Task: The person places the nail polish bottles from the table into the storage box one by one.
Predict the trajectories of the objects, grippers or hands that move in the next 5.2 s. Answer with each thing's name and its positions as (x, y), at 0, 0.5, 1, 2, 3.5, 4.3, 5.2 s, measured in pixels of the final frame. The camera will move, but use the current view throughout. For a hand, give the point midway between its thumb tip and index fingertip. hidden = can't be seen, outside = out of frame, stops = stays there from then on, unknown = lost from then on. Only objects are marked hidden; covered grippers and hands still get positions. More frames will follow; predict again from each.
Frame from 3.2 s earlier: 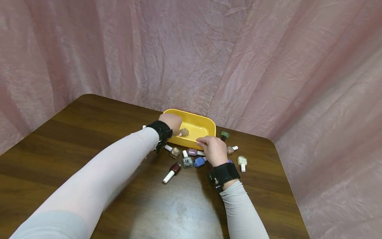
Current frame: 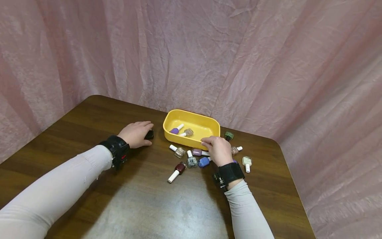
black nail polish bottle with white cap: (149, 134) (149, 134) (150, 134) (150, 134) (152, 129) (168, 125) (180, 123)
left hand: (151, 134) (151, 133) (151, 132) (150, 133) (152, 127) (168, 124) (179, 122)

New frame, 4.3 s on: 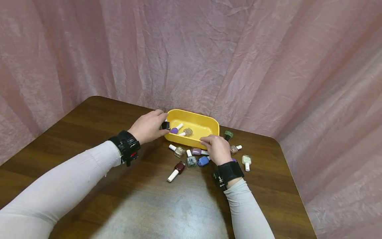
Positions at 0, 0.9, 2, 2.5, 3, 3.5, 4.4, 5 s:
black nail polish bottle with white cap: (166, 125) (177, 122) (179, 125) (181, 125) (181, 127) (181, 128) stops
left hand: (167, 123) (178, 122) (179, 124) (179, 126) (179, 128) stops

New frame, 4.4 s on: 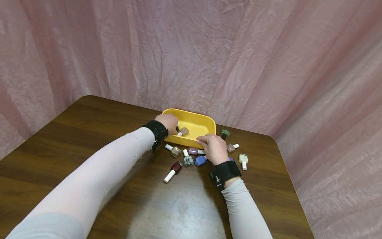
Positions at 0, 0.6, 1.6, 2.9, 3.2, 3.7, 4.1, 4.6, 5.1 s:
left hand: (174, 132) (174, 130) (177, 123) (176, 138) (177, 143) (176, 150) (177, 157) (177, 163) (176, 166)

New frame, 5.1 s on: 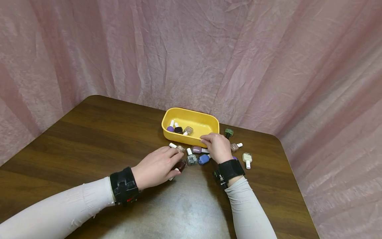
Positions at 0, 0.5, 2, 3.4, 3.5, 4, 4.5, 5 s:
dark red nail polish bottle with white cap: (179, 167) (179, 167) (179, 168) (179, 170) (179, 170) (180, 172) (182, 164) (183, 158)
left hand: (180, 164) (180, 167) (176, 172) (170, 171) (170, 170) (171, 169) (174, 163) (177, 157)

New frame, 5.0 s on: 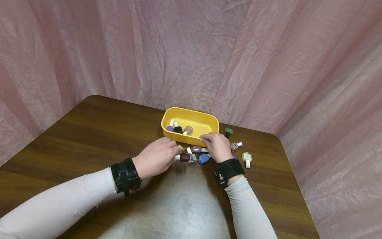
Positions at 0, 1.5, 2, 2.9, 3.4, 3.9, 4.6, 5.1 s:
dark red nail polish bottle with white cap: (183, 157) (189, 131) (189, 125) (189, 121) (185, 121) (184, 123) stops
left hand: (176, 157) (181, 132) (181, 127) (182, 122) (179, 122) stops

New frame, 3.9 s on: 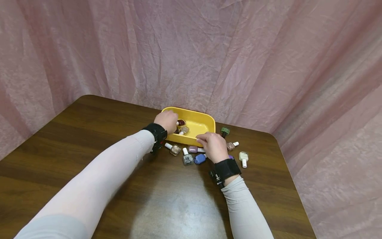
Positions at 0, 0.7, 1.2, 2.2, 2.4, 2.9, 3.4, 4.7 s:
left hand: (173, 123) (173, 123) (174, 122) (176, 121) (176, 120) (176, 120) (175, 123) (174, 138)

